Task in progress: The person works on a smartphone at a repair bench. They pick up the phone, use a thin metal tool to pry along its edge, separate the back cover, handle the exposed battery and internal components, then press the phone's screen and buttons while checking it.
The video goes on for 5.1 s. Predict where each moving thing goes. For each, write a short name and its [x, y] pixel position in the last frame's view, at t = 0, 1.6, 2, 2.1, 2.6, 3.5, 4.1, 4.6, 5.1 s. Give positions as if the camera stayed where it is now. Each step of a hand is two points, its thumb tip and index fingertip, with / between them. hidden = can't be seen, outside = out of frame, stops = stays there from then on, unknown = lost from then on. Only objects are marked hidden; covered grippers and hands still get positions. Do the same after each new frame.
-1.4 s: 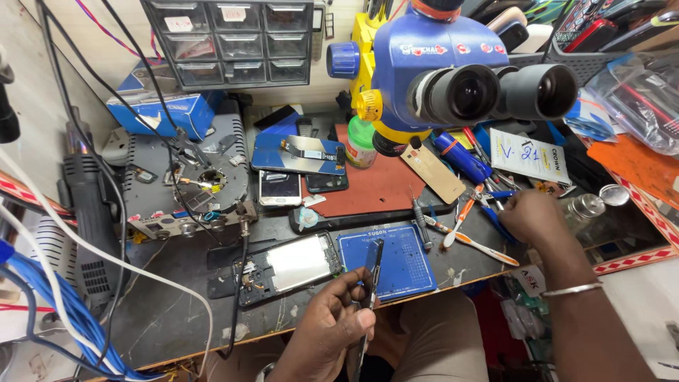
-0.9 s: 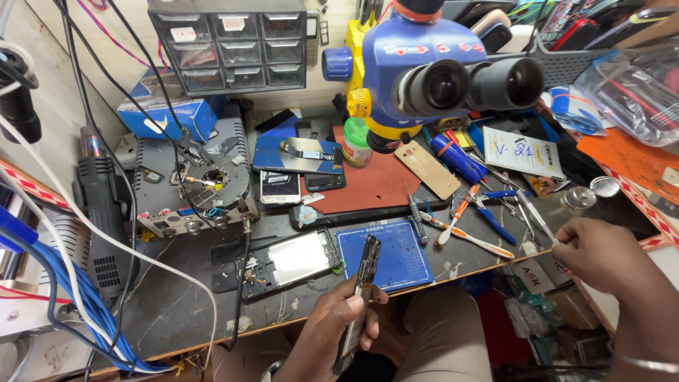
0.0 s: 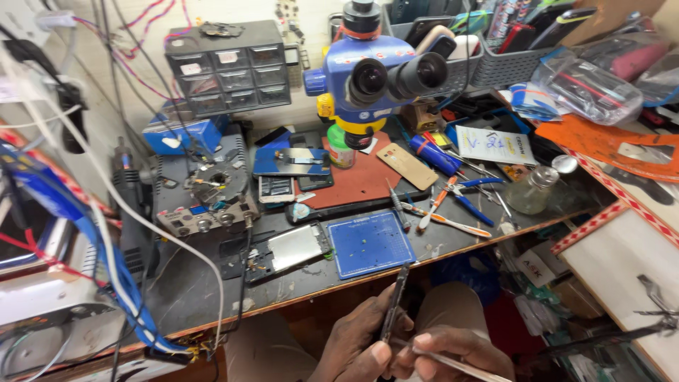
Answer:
black smartphone with exposed battery: [392, 313] hidden hidden hidden hidden [394, 320] [401, 321] [407, 324] [406, 316]
thin silver craft knife: [458, 366] hidden hidden hidden hidden outside [473, 381] outside [483, 372]

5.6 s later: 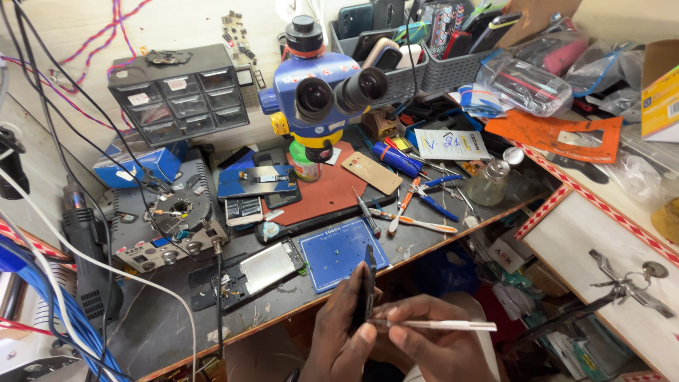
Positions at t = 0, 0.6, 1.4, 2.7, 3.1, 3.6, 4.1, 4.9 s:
black smartphone with exposed battery: [365, 299] [325, 232] stops
thin silver craft knife: [433, 325] [374, 237] [369, 231] [372, 239] [372, 238] [373, 238] [375, 246] [376, 244]
left hand: [368, 327]/[362, 263] [327, 245]/[321, 212] [328, 238]/[320, 207] [327, 239]/[322, 209] stops
right hand: [403, 330]/[395, 320] [355, 243]/[347, 237] [350, 242]/[342, 238] [348, 247]/[342, 242] stops

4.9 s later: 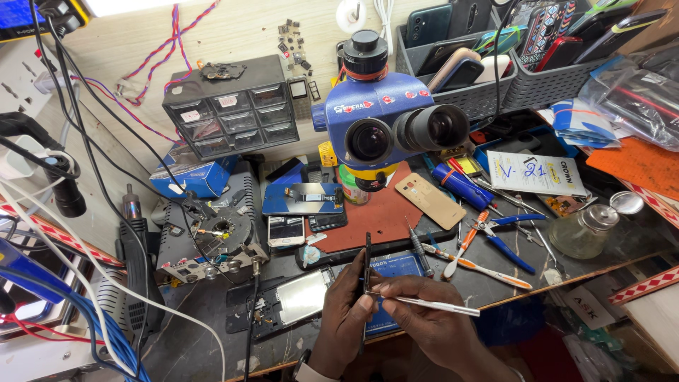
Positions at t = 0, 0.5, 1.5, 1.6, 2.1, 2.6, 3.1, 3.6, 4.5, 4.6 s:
thin silver craft knife: [426, 303] [428, 306] [428, 304] [428, 303] [433, 311] [439, 315] [443, 315] [461, 305] [470, 304] [473, 270]
left hand: [368, 294]/[371, 250] [368, 295]/[371, 250] [370, 296]/[371, 250] [370, 297]/[371, 251] [379, 301]/[367, 250] [389, 307]/[367, 247] [389, 306]/[366, 249] [386, 306]/[367, 250] [383, 308]/[363, 251] [370, 303]/[355, 252]
right hand: [389, 307]/[384, 296] [387, 308]/[383, 298] [389, 307]/[384, 297] [388, 306]/[384, 298] [385, 307]/[390, 296] [388, 303]/[398, 297] [387, 303]/[398, 295] [403, 296]/[410, 288] [413, 291]/[418, 285] [423, 277]/[429, 266]

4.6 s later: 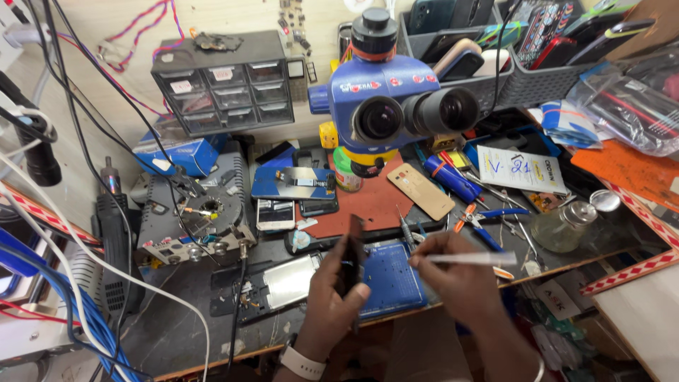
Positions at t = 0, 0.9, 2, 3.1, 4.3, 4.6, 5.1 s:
black smartphone with exposed battery: [351, 265] [319, 285] [323, 279] [323, 279] [326, 278] stops
thin silver craft knife: [465, 258] [403, 209] stops
left hand: [364, 287]/[348, 237] [324, 295]/[311, 245] [341, 312]/[311, 245] [348, 313]/[299, 243] [346, 308]/[315, 241] [349, 308]/[317, 242] [354, 310]/[311, 242]
right hand: [415, 264]/[420, 254] [357, 300]/[354, 294] [357, 289]/[352, 287] [352, 287]/[348, 282] [352, 284]/[348, 279] [351, 285]/[349, 280] [355, 284]/[354, 281]

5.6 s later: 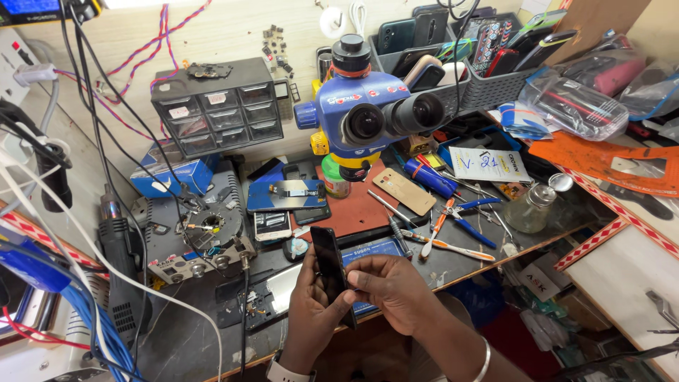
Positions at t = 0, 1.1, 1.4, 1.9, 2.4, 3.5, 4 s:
black smartphone with exposed battery: [331, 272] [308, 278] [315, 278] [338, 287] outside [241, 376] [263, 350]
black phone rear frame with silver plate: [276, 294] [276, 294] [276, 294] [276, 294] [276, 294] [288, 295] [320, 283]
left hand: [352, 291]/[318, 243] [306, 280]/[310, 255] [316, 284]/[320, 255] [350, 304]/[334, 254] outside/[198, 338] outside/[248, 336] [243, 357]/[260, 319]
right hand: [353, 275]/[348, 272] [430, 248]/[426, 246] [441, 257]/[441, 256] [440, 264]/[442, 258] [373, 284]/[375, 271] [299, 277]/[302, 265] [339, 265]/[336, 268]

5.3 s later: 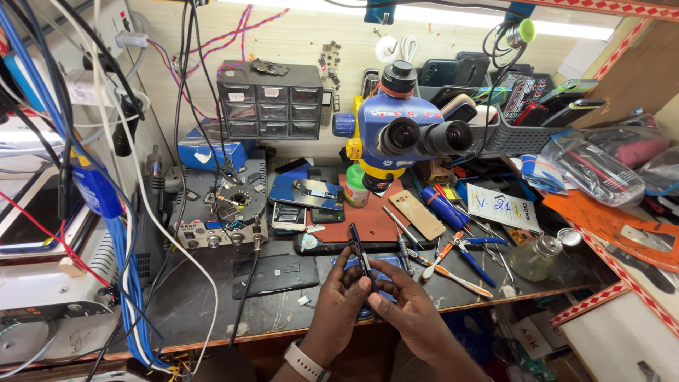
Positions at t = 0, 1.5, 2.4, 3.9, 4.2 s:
black smartphone with exposed battery: [362, 265] [385, 312] [376, 303] [376, 302] [371, 298]
black phone rear frame with silver plate: [366, 265] [385, 313] [378, 304] hidden hidden
left hand: [365, 279]/[355, 248] [384, 294]/[388, 312] [358, 275]/[378, 287] [369, 291]/[372, 274] [374, 290]/[372, 276]
right hand: [372, 298]/[368, 265] [383, 255]/[381, 262] [407, 308]/[399, 329] [401, 324]/[409, 307] [398, 312]/[406, 297]

